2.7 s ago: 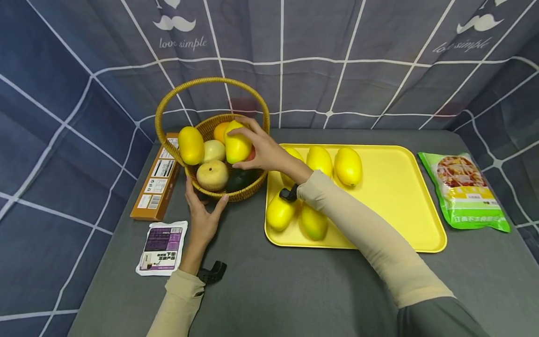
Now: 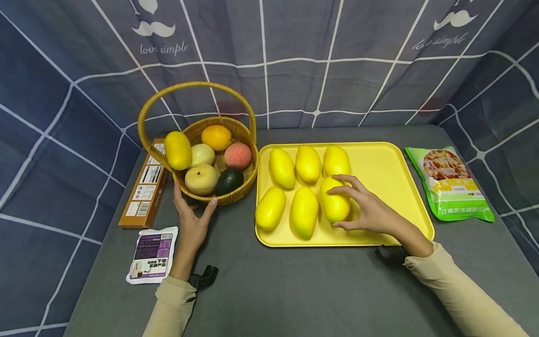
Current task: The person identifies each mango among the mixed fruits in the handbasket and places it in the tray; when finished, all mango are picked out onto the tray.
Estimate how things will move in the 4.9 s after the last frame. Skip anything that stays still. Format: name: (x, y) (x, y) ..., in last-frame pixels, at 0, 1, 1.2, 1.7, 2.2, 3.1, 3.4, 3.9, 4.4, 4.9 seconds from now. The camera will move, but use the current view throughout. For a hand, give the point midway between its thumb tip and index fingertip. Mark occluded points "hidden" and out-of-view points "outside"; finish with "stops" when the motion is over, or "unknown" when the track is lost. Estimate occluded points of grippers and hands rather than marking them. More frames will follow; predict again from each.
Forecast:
right hand: (331, 212) (333, 215) (323, 204) (265, 183) (242, 176) (184, 158) (174, 153) (166, 152) (163, 154) (171, 155)

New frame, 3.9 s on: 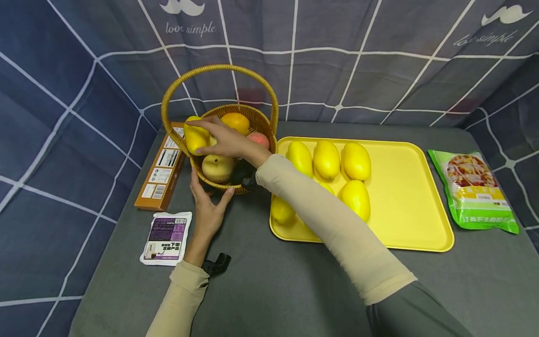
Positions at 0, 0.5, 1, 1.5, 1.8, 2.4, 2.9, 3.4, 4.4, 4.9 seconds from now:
yellow mango: (196, 135) (197, 135) (202, 133) (227, 132) (235, 135) (262, 146) (298, 151) (331, 154) (399, 159) (396, 164)
right hand: (186, 135) (183, 138) (191, 140) (219, 138) (230, 142) (259, 157) (296, 164) (331, 165) (397, 166) (393, 171)

